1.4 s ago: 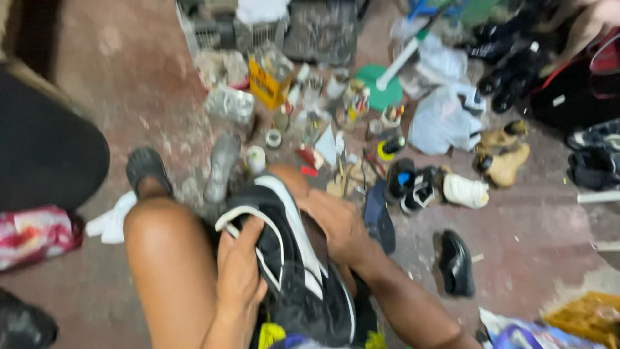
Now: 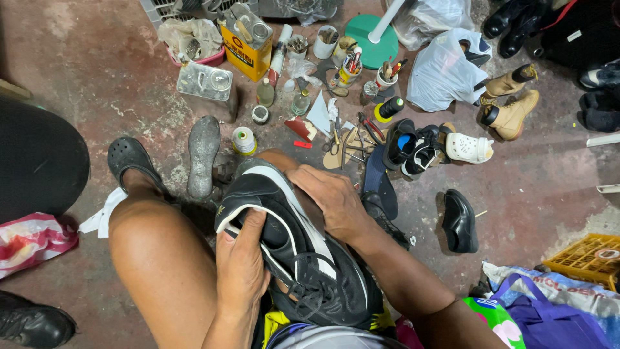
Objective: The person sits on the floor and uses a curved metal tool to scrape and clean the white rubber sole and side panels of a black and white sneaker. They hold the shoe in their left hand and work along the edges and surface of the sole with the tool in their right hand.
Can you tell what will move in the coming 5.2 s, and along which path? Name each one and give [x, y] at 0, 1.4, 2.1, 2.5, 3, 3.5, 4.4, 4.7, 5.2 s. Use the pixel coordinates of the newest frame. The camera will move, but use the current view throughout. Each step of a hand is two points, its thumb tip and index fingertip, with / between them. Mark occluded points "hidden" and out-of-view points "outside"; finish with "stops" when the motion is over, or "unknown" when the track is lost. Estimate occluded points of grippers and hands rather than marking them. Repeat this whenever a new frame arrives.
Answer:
black and white sneaker: [295, 247] [317, 258] [308, 254] [309, 253] [305, 254] [305, 251] [311, 260] [312, 257] [315, 256]
curved metal knife: [310, 208] [318, 178] [334, 229] [330, 224] [331, 225] [322, 212] [327, 214] [326, 209] [326, 208]
left hand: [258, 209]/[261, 193] [295, 206]/[298, 192] [278, 212]/[285, 202] [281, 214]/[283, 201] [280, 216]/[284, 206] [276, 211]/[281, 203] [278, 200]/[286, 192] [282, 199]/[287, 188] [282, 200]/[289, 187]
right hand: [294, 201]/[290, 177] [301, 171]/[300, 160] [311, 221]/[312, 198] [307, 217]/[311, 197] [309, 222]/[311, 200] [301, 212]/[308, 191] [310, 205]/[307, 185] [307, 196]/[307, 180] [309, 195]/[308, 182]

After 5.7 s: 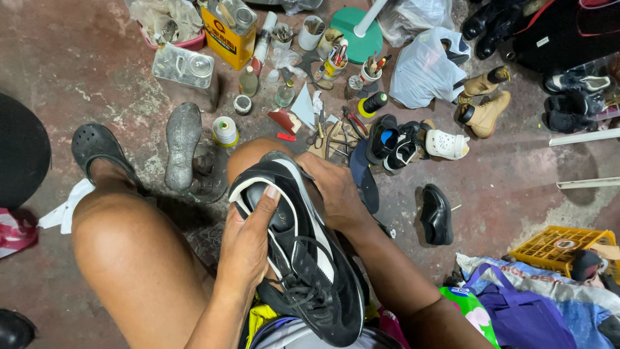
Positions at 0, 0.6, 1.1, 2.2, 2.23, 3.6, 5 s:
black and white sneaker: [300, 248] [299, 249] [297, 251] [287, 259] [286, 259] [301, 213] [306, 210]
curved metal knife: [313, 194] [313, 196] [310, 188] [319, 195] [320, 195] [339, 211] [337, 210]
left hand: [272, 192]/[277, 179] [272, 191]/[277, 178] [273, 194]/[280, 185] [284, 212]/[288, 192] [284, 215]/[287, 192] [320, 229]/[276, 164] [315, 227]/[284, 168]
right hand: [293, 182]/[294, 169] [293, 190]/[296, 170] [287, 181]/[292, 162] [300, 189]/[301, 170] [303, 190]/[301, 172] [326, 191]/[324, 181] [328, 198]/[325, 178]

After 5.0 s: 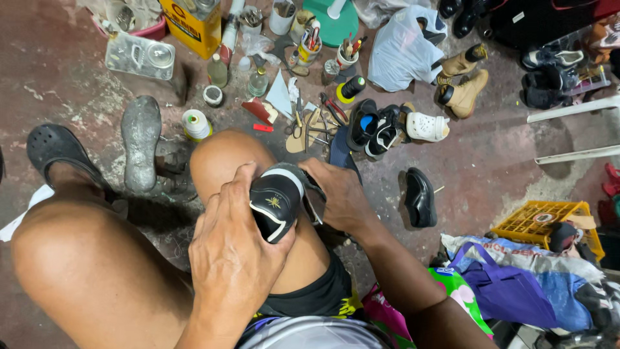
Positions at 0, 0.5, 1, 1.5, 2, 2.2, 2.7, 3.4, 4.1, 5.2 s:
black and white sneaker: [275, 206] [276, 201] [268, 202] [266, 205] [265, 204] [262, 204] [261, 208] [267, 221] [241, 247] [229, 242]
curved metal knife: [313, 202] [320, 213] [312, 207] [307, 198] [311, 212] [308, 209] [301, 195] [309, 212] [316, 219] [322, 233]
left hand: [287, 222]/[247, 162] [288, 219]/[250, 161] [282, 224]/[248, 169] [278, 228]/[248, 174] [278, 229]/[249, 171] [275, 228]/[246, 170] [271, 233]/[244, 174] [271, 245]/[257, 189] [311, 295]/[272, 278] [305, 251]/[272, 237]
right hand: [303, 189]/[298, 170] [304, 197]/[309, 185] [295, 195]/[292, 171] [290, 193]/[292, 172] [291, 194]/[288, 174] [285, 194]/[285, 174] [292, 194]/[284, 172] [290, 205]/[283, 185] [296, 212]/[294, 196] [298, 223]/[291, 202]

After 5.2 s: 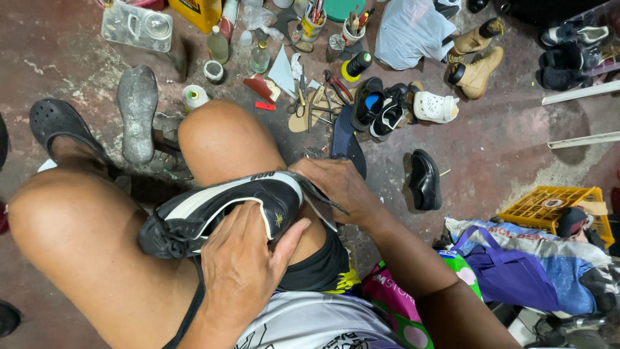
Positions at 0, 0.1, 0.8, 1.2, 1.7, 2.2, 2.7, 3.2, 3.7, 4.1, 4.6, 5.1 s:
black and white sneaker: [225, 211] [225, 211] [217, 214] [228, 211] [225, 213] [222, 217] [221, 220] [220, 222] [223, 223] [219, 225] [189, 227] [181, 227]
curved metal knife: [321, 207] [319, 206] [307, 192] [326, 217] [327, 223] [311, 206] [323, 230] [306, 208] [351, 167] [322, 174] [297, 180] [283, 153]
left hand: [302, 223]/[268, 208] [301, 223]/[268, 212] [298, 227]/[266, 236] [301, 247]/[271, 229] [295, 246]/[265, 228] [301, 255]/[267, 249] [300, 255]/[270, 254] [301, 257]/[274, 254] [293, 260]/[258, 253] [266, 248]/[244, 233] [194, 234]/[195, 211] [61, 223]/[99, 193]
right hand: [296, 197]/[290, 175] [297, 201]/[291, 173] [298, 194]/[299, 173] [305, 204]/[298, 186] [309, 203]/[292, 189] [307, 205]/[297, 181] [306, 221]/[304, 200] [315, 211]/[300, 187] [321, 178]/[304, 184] [293, 206]/[285, 196] [259, 243]/[248, 197] [252, 179]/[240, 167]

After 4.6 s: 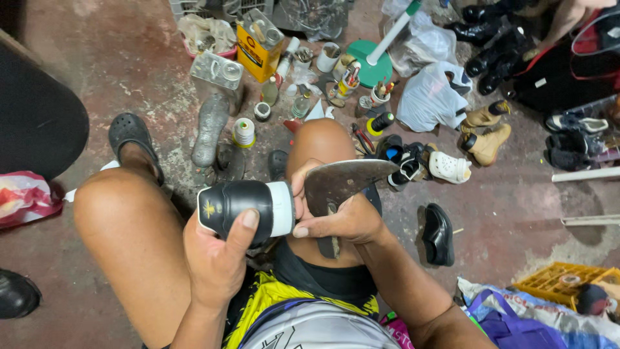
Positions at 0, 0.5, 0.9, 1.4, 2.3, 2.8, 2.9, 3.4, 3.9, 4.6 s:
black and white sneaker: [247, 210] [230, 218] [188, 196] [224, 170] [201, 183] [225, 192] [227, 188] [249, 160] [241, 183] [246, 198]
curved metal knife: [339, 184] [328, 166] [322, 162] [318, 156] [334, 173] [314, 166] [315, 166] [337, 167] [321, 175] [320, 107]
left hand: [251, 215]/[252, 200] [143, 195]/[176, 178] [157, 193]/[174, 174] [266, 192]/[253, 182] [288, 222]/[266, 226] [294, 251]/[291, 247] [296, 249]/[291, 246] [176, 165]/[142, 144] [177, 152]/[200, 150] [244, 174]/[230, 153]
right hand: [301, 232]/[298, 193] [300, 183]/[290, 175] [297, 174]/[289, 171] [287, 174]/[280, 168] [299, 193]/[294, 180] [306, 184]/[278, 179] [305, 186]/[279, 177] [309, 179]/[296, 161] [302, 182]/[283, 175] [275, 126]/[270, 108]

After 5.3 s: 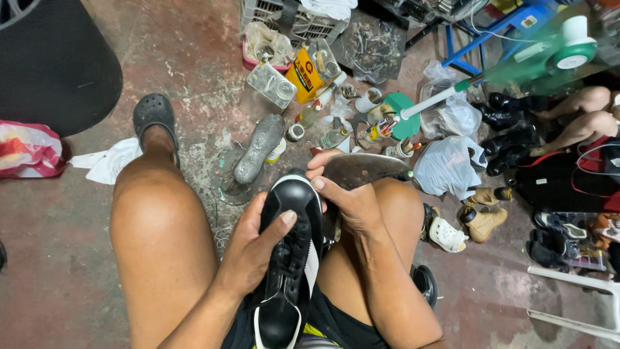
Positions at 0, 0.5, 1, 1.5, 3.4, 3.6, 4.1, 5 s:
black and white sneaker: [289, 257] [287, 259] [262, 231] [259, 229] [311, 155] [290, 206] [293, 283] [300, 317]
curved metal knife: [358, 171] [357, 171] [343, 184] [333, 190] [342, 221] [341, 249] [354, 304] [371, 254]
left hand: [290, 214]/[295, 201] [269, 201]/[301, 188] [216, 170]/[257, 173] [216, 174]/[249, 175] [281, 139]/[258, 91] [255, 199]/[238, 137] [303, 266]/[266, 182] [302, 267]/[282, 220]
right hand: [314, 180]/[315, 164] [319, 178]/[311, 164] [313, 200]/[311, 191] [298, 218]/[300, 197] [308, 241]/[308, 213] [310, 262]/[315, 237] [348, 302]/[325, 288] [375, 238]/[353, 237]

